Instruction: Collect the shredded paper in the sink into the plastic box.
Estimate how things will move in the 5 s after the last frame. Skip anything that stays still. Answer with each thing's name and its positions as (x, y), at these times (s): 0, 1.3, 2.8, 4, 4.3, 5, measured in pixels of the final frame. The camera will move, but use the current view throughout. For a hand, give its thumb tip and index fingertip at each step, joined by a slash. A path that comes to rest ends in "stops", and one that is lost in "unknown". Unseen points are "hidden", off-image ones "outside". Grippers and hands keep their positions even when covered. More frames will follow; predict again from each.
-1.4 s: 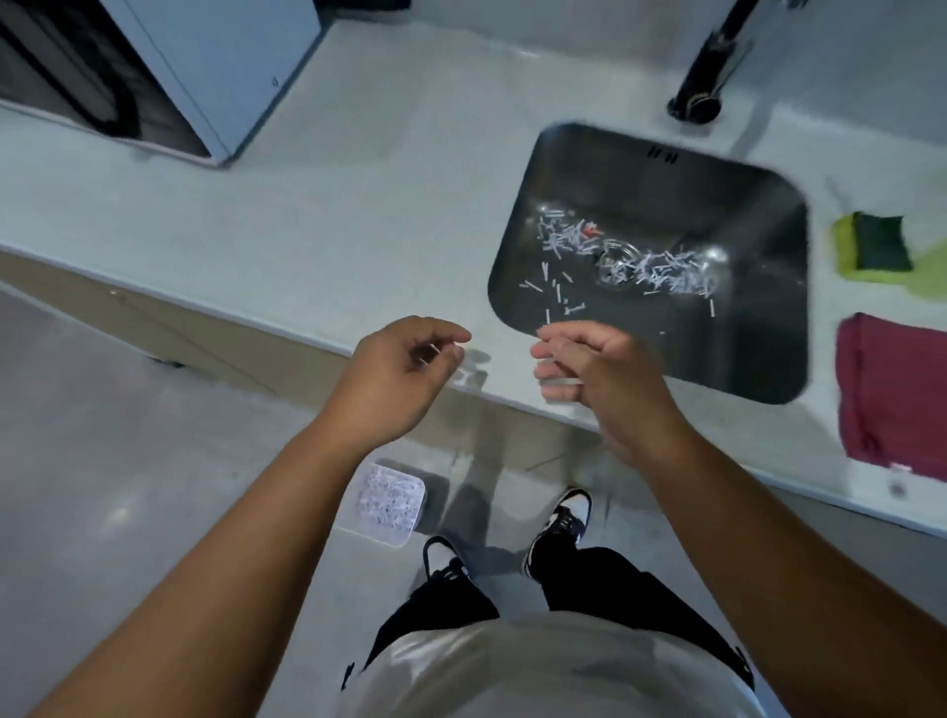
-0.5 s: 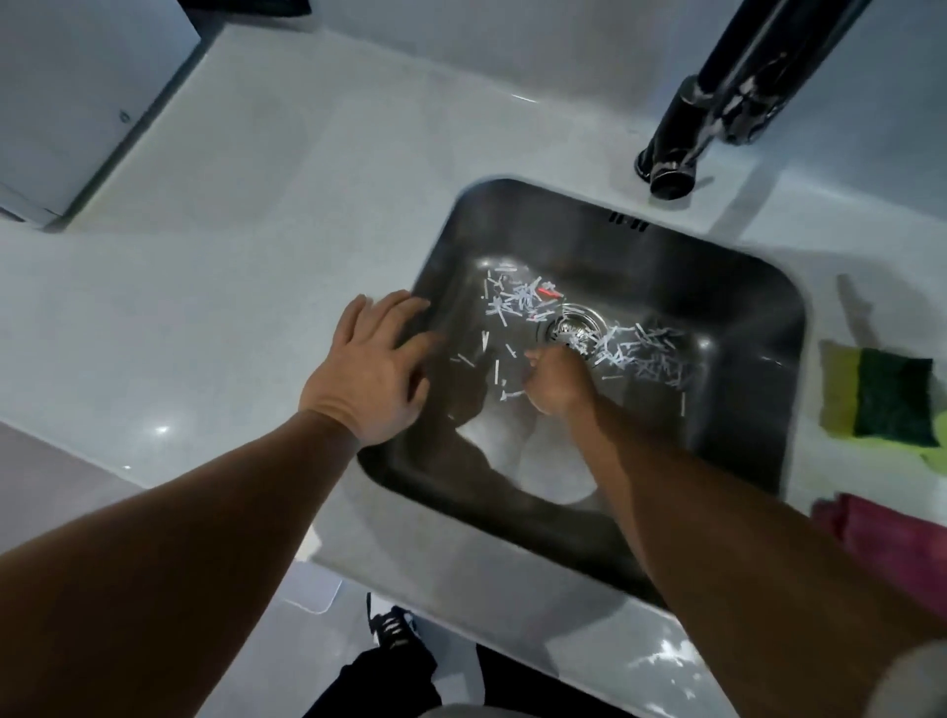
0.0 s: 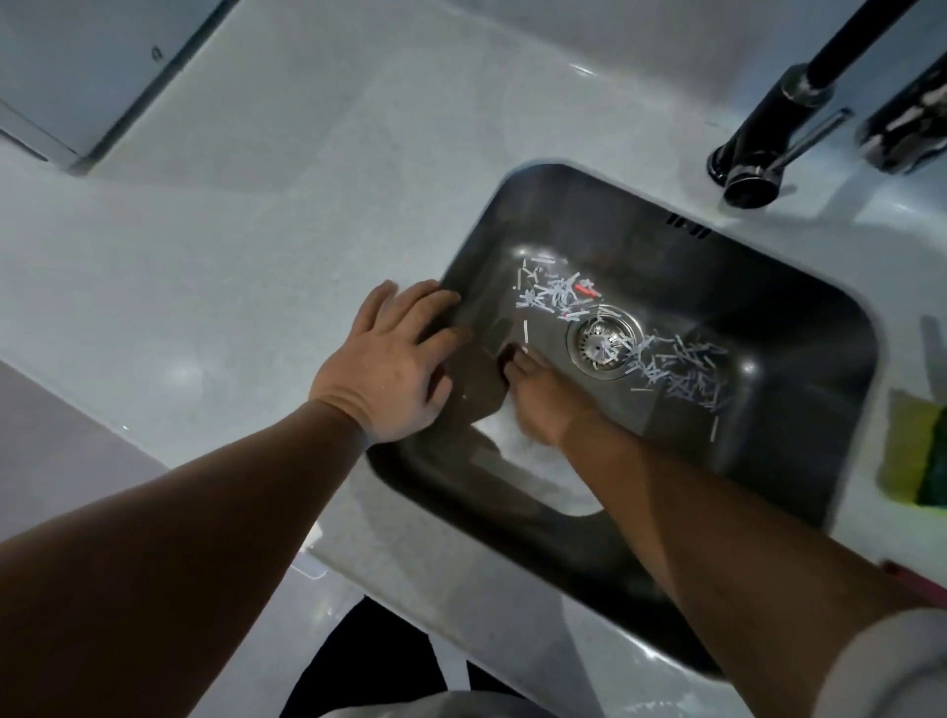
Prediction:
small bunch of white paper shreds: (518, 355) (551, 414) (548, 411) (653, 437) (649, 434) (658, 422)
left hand: (447, 377)/(458, 330) (449, 374)/(450, 346) (452, 373)/(449, 348) (531, 435)/(537, 423) (534, 429)/(541, 426) (506, 408)/(510, 410)
right hand: (519, 389)/(507, 350) (585, 442)/(554, 419) (563, 417)/(553, 408) (656, 448)/(660, 435) (643, 441)/(651, 436) (661, 440)/(661, 425)

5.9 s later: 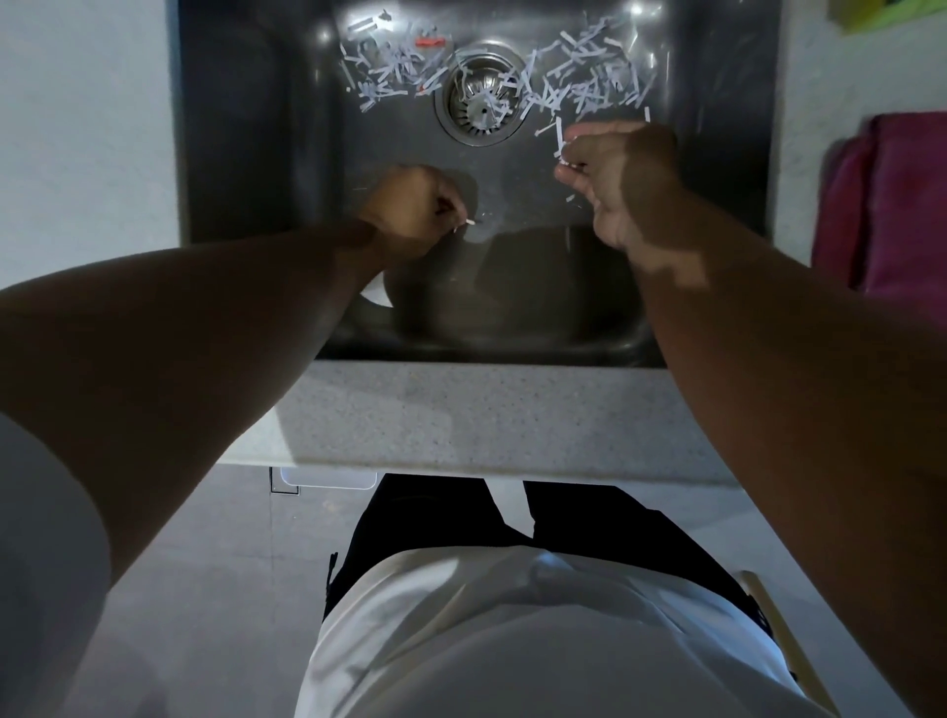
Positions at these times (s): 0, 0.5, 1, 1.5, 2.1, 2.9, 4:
small bunch of white paper shreds: (561, 145) (566, 144) (567, 142) (602, 117) (599, 123) (592, 120) (451, 170)
small bunch of white paper shreds: (469, 222) (480, 218) (490, 213) (541, 170) hidden hidden (363, 154)
left hand: (453, 220)/(460, 227) (467, 211)/(466, 214) (476, 210)/(480, 215) (515, 173)/(528, 180) (571, 183)/(558, 175) (523, 87)/(526, 96) (359, 180)/(370, 178)
right hand: (563, 162)/(564, 144) (584, 157)/(569, 146) (583, 155)/(568, 142) (606, 133)/(604, 115) (597, 131)/(603, 110) (590, 131)/(595, 111) (456, 171)/(452, 161)

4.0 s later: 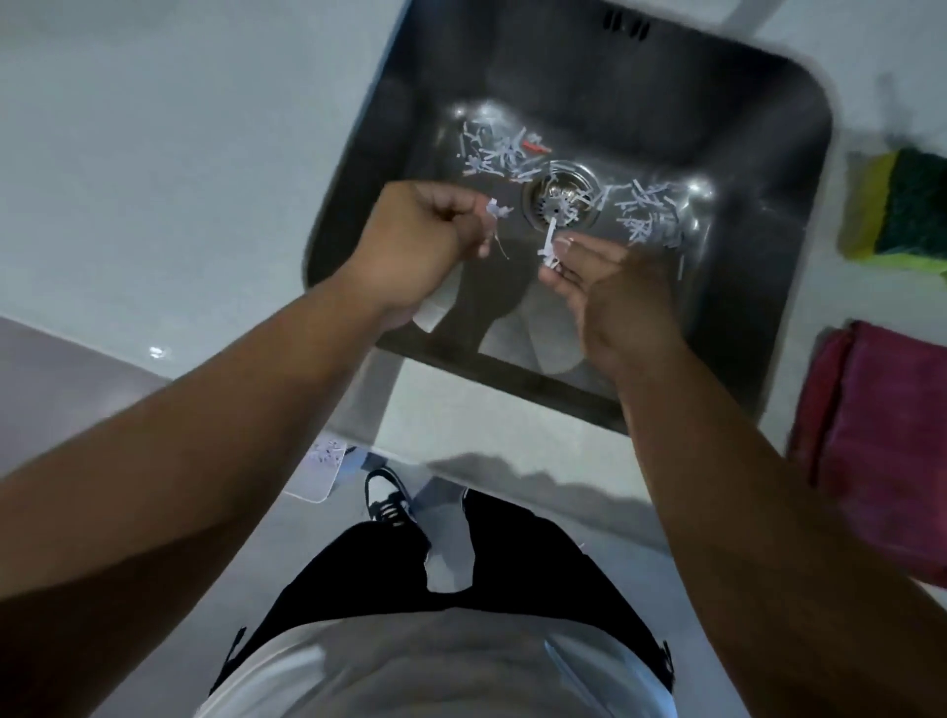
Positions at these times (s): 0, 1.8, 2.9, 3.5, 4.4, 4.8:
small bunch of white paper shreds: (550, 247) (304, 464) hidden hidden hidden hidden
small bunch of white paper shreds: (496, 212) (280, 467) hidden hidden hidden hidden
left hand: (483, 228)/(494, 230) (274, 476)/(279, 463) (276, 465)/(278, 466) (271, 447)/(262, 466) (275, 461)/(267, 467) (275, 471)/(273, 455)
right hand: (554, 249)/(555, 241) (307, 459)/(304, 455) (296, 443)/(295, 449) (297, 429)/(294, 445) (299, 433)/(291, 457) (285, 454)/(293, 459)

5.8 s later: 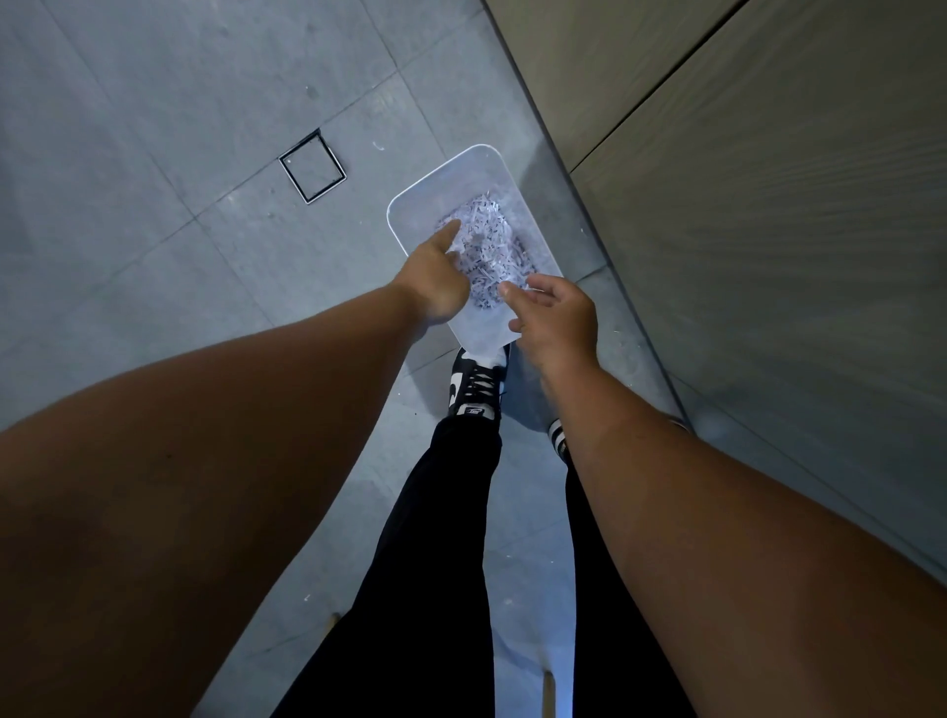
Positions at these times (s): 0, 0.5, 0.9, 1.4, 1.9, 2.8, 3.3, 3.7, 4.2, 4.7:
left hand: (457, 283)/(458, 229) (438, 255)/(455, 249) (463, 289)/(469, 271) unknown
right hand: (501, 282)/(525, 279) (523, 294)/(515, 283) (560, 267)/(538, 270) unknown

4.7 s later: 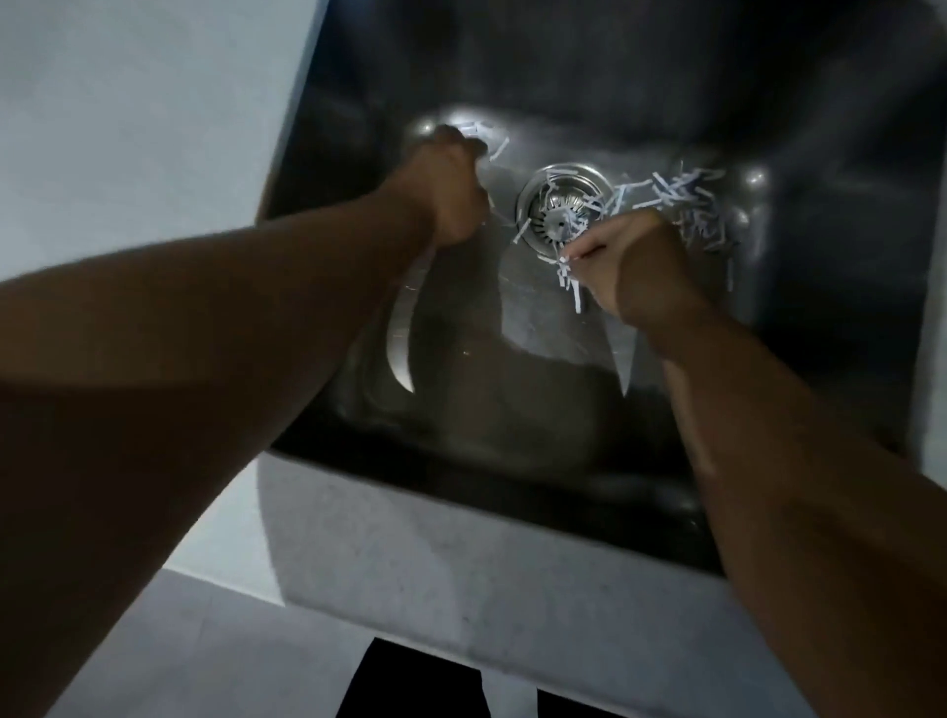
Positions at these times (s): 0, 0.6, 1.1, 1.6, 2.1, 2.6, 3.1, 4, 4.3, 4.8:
bunch of white paper shreds with red scrap: (568, 274) (540, 281) (552, 250) (536, 250) (198, 456) (286, 553) (340, 510) stops
small bunch of white paper shreds: (476, 144) (490, 216) (478, 263) (459, 235) (94, 495) (236, 591) (282, 537) hidden hidden hidden
left hand: (478, 192)/(474, 162) (490, 229)/(487, 223) (455, 260)/(473, 261) (432, 233)/(434, 221) (13, 547)/outside (213, 609)/(213, 605) (271, 557)/(266, 547) (295, 530)/(291, 535) (293, 531)/(294, 524) (292, 528)/(299, 532)
right hand: (571, 258)/(564, 251) (553, 260)/(539, 259) (553, 252)/(555, 231) (519, 257)/(529, 228) (24, 559)/outside (223, 577)/(196, 586) (303, 531)/(299, 527) (301, 501)/(302, 515) (307, 496)/(307, 511) (314, 483)/(312, 500)

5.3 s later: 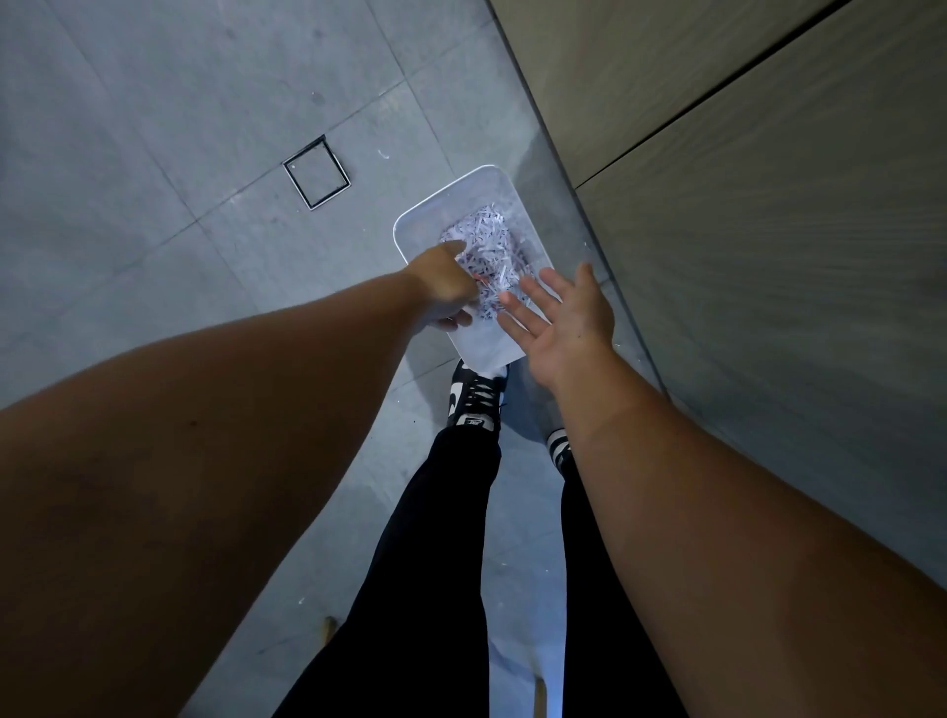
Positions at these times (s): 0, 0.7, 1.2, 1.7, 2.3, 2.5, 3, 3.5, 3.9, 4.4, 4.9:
left hand: (480, 289)/(466, 249) (413, 230)/(459, 266) (436, 277)/(449, 288) (496, 289)/(494, 300) (460, 251)/(464, 280) (491, 271)/(497, 272) unknown
right hand: (581, 265)/(535, 275) (484, 295)/(482, 303) (510, 288)/(506, 296) (592, 278)/(530, 288) (598, 274)/(536, 281) (568, 296)/(542, 305) outside unknown

